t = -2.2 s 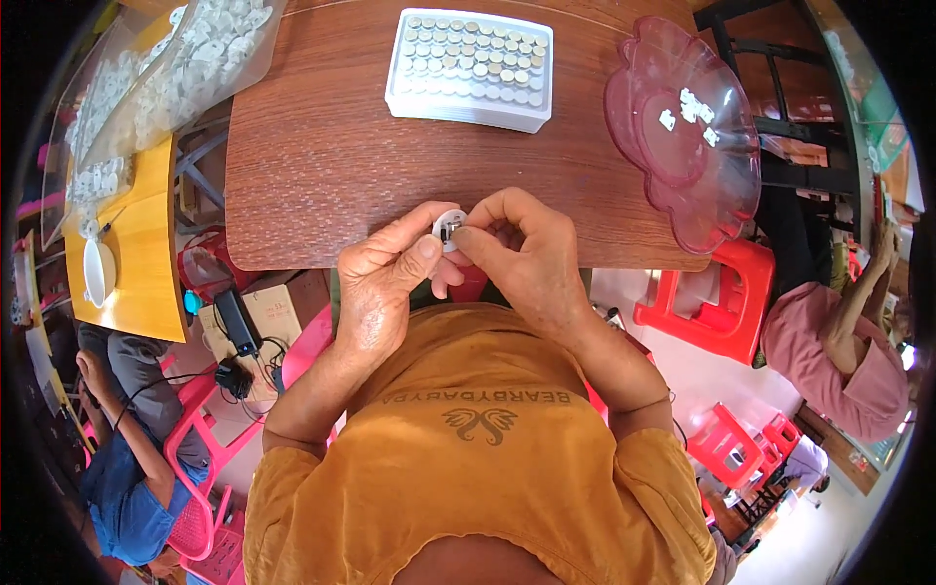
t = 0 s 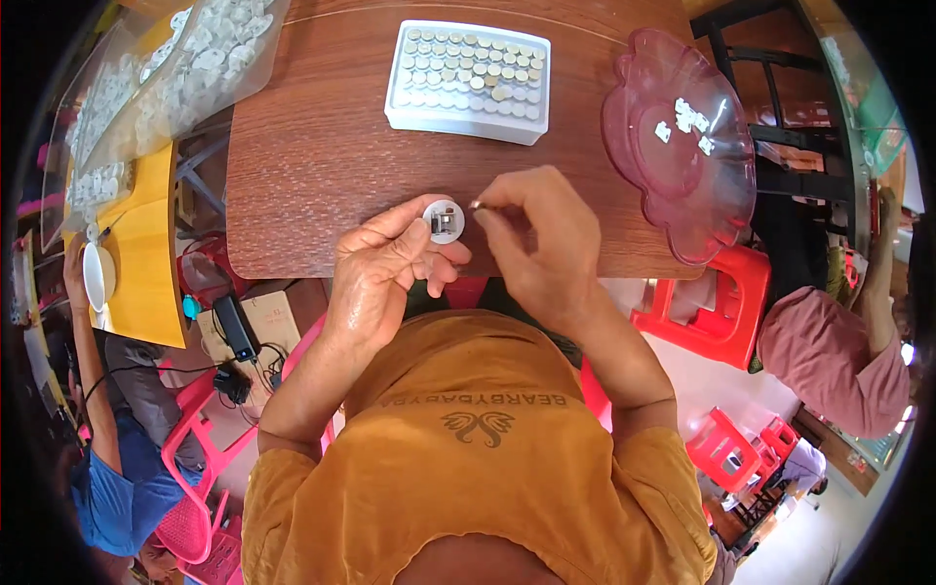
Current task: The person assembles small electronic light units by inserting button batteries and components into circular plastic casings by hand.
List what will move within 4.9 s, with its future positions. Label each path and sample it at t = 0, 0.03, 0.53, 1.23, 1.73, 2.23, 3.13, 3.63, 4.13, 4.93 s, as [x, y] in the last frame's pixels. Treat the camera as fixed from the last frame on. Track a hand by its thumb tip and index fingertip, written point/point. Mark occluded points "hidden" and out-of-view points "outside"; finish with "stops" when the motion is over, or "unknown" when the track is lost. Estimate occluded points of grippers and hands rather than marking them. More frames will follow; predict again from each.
round white plastic light casing: [443, 221] [445, 222] [452, 236] [457, 247] [458, 249] [455, 247] [449, 233] [438, 239] stops
silver button battery: [474, 205] [470, 212] hidden hidden hidden [458, 249] [453, 235] [443, 241] [451, 239] [470, 226]
left hand: [417, 219]/[444, 204] [419, 220]/[445, 204] [438, 241]/[454, 216] [444, 253]/[460, 230] [445, 255]/[460, 229] [446, 253]/[461, 227] [438, 244]/[456, 212] [426, 251]/[443, 215] [433, 250]/[451, 216] [433, 228]/[448, 213]
right hand: [494, 214]/[502, 205] [489, 219]/[495, 208] [468, 257]/[466, 228] [461, 288]/[468, 258] [477, 262]/[473, 248] [474, 250]/[476, 239] [464, 229]/[476, 222] [458, 239]/[468, 231] [469, 235]/[475, 231] [682, 143]/[683, 135]

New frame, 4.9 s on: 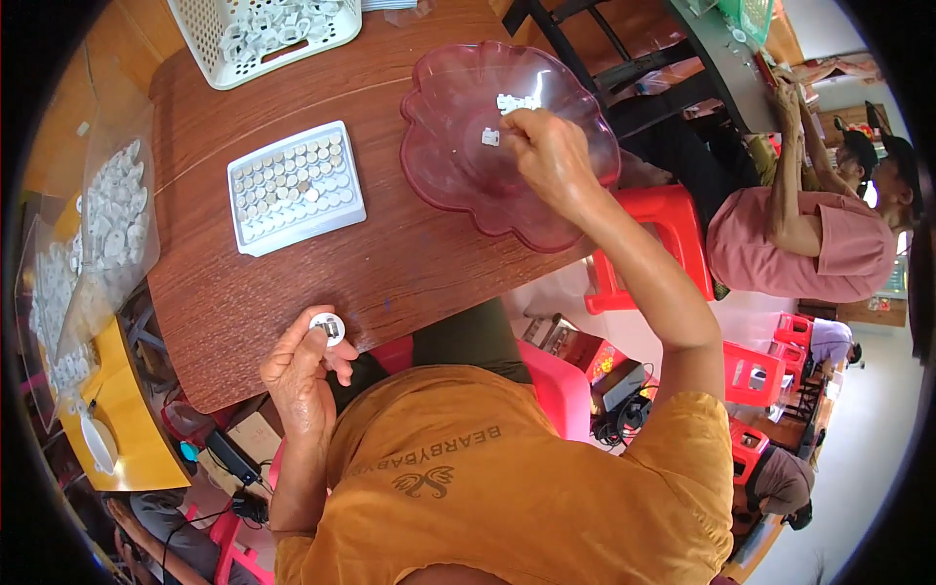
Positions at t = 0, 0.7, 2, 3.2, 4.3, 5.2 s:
round white plastic light casing: [326, 329] [343, 299] [336, 322] [340, 327] [344, 327] [351, 331]
small white plastic battery cover: [490, 136] [402, 266] [358, 316] [344, 328] [347, 329] [355, 332]
left hand: [315, 327]/[325, 308] [343, 313]/[346, 283] [358, 345]/[333, 300] [356, 338]/[346, 304] [358, 346]/[348, 304] [361, 347]/[354, 308]
right hand: [511, 138]/[509, 129] [413, 259]/[411, 243] [371, 311]/[368, 304] [356, 332]/[349, 319] [362, 333]/[352, 320] [369, 339]/[358, 326]

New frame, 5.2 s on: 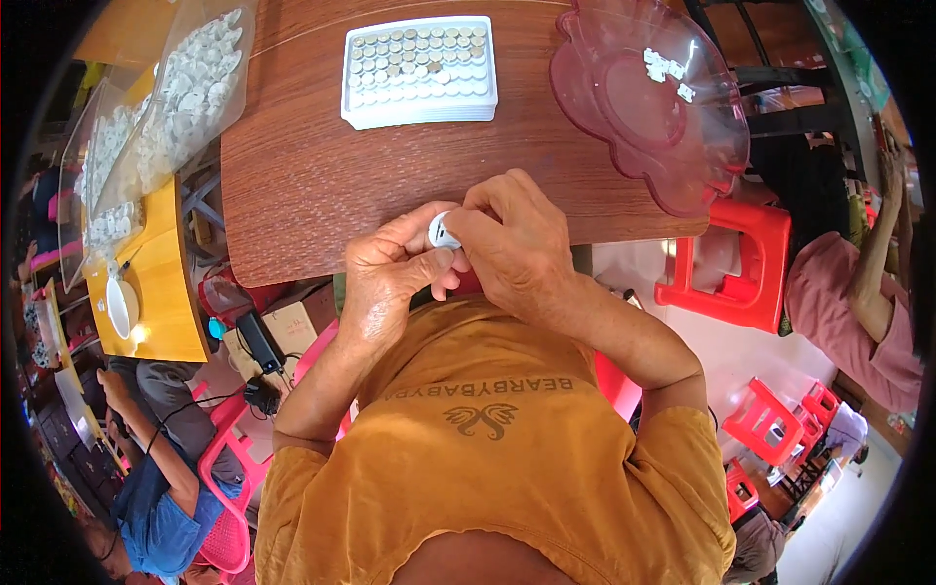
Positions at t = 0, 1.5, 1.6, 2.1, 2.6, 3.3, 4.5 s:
left hand: [451, 251]/[454, 208] [453, 249]/[457, 210] [454, 248]/[458, 209] [457, 242]/[462, 211] [441, 236]/[453, 210] [432, 229]/[429, 189] [320, 159]/[305, 132]
right hand: [463, 244]/[459, 225] [473, 235]/[470, 224] [457, 270]/[474, 235] [466, 255]/[475, 231] [470, 235]/[478, 219] [454, 214]/[461, 211] outside

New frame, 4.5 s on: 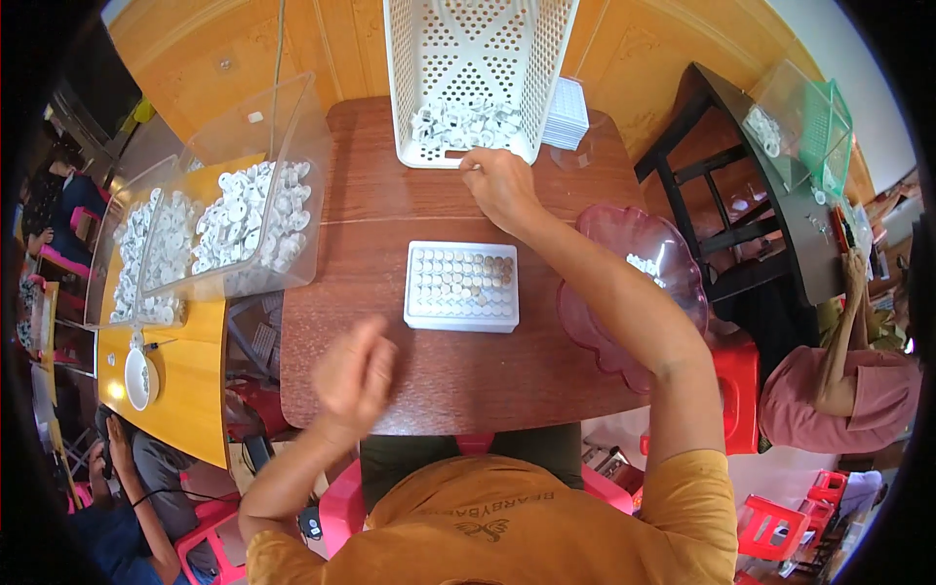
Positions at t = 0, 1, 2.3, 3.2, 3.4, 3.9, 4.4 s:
round white plastic light casing: hidden [446, 186] [457, 407] [451, 404] [452, 410] [456, 415] [456, 405]
left hand: [385, 350]/[376, 327] [439, 374]/[436, 366] [451, 423]/[455, 385] [423, 396]/[449, 383] [426, 402]/[449, 388] [432, 406]/[454, 400] [436, 402]/[450, 383]
right hand: [468, 173]/[465, 167] [458, 185]/[457, 185] [476, 418]/[479, 403] [649, 493]/[646, 492] [605, 496]/[602, 496] [609, 486]/[608, 482] [510, 316]/[506, 305]

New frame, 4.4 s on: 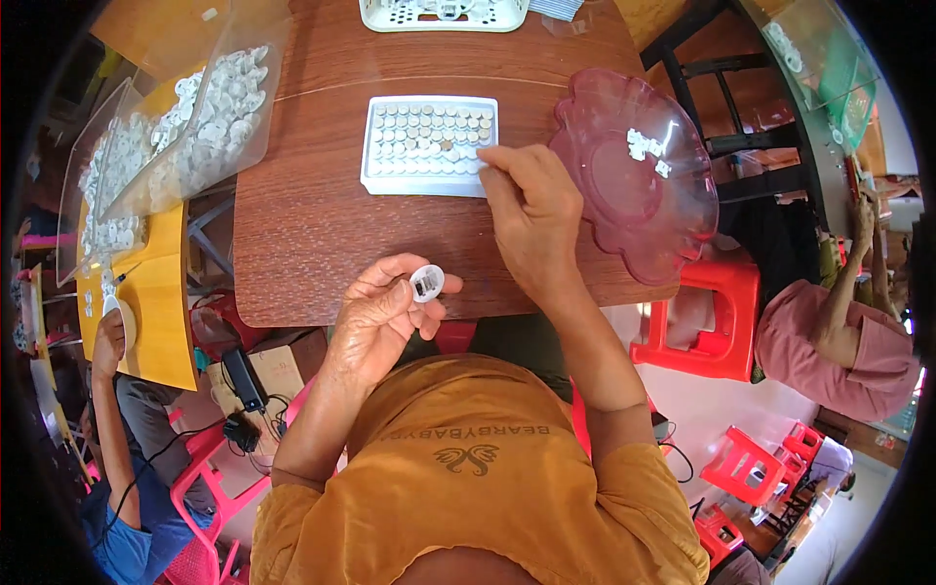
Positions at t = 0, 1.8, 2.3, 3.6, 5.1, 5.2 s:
round white plastic light casing: [426, 282] [428, 284] [430, 287] [426, 282] [413, 256] [411, 252]
left hand: [401, 277]/[420, 256] [410, 279]/[428, 266] [413, 281]/[428, 268] [408, 272]/[427, 264] [397, 247]/[413, 239] [406, 250]/[415, 240]
right hand: [492, 172]/[488, 158] [446, 281]/[448, 276] [440, 304]/[446, 289] [445, 300]/[445, 283] [448, 272]/[447, 269] [447, 275]/[447, 275]

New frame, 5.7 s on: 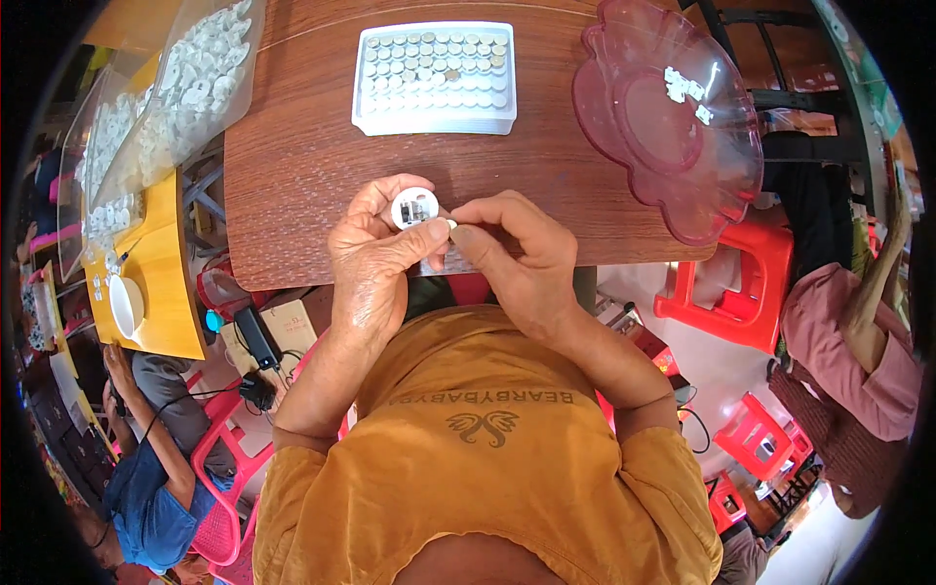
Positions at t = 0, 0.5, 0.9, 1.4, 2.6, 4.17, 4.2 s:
round white plastic light casing: [414, 209] [419, 213] [425, 212] [449, 227] [450, 246] [424, 219] [424, 219]
silver button battery: [452, 224] [458, 226] [471, 223] [465, 232] [458, 245] [428, 219] [428, 219]
left hand: [445, 217]/[427, 185] [442, 225]/[430, 192] [419, 216]/[435, 192] [445, 243]/[448, 203] [449, 262]/[453, 227] [414, 222]/[434, 203] [414, 222]/[433, 203]
right hand: [458, 238]/[464, 228] [472, 231]/[476, 223] [481, 234]/[488, 223] [475, 237]/[481, 220] [472, 261]/[476, 243] [478, 93]/[472, 84] [477, 95]/[471, 86]

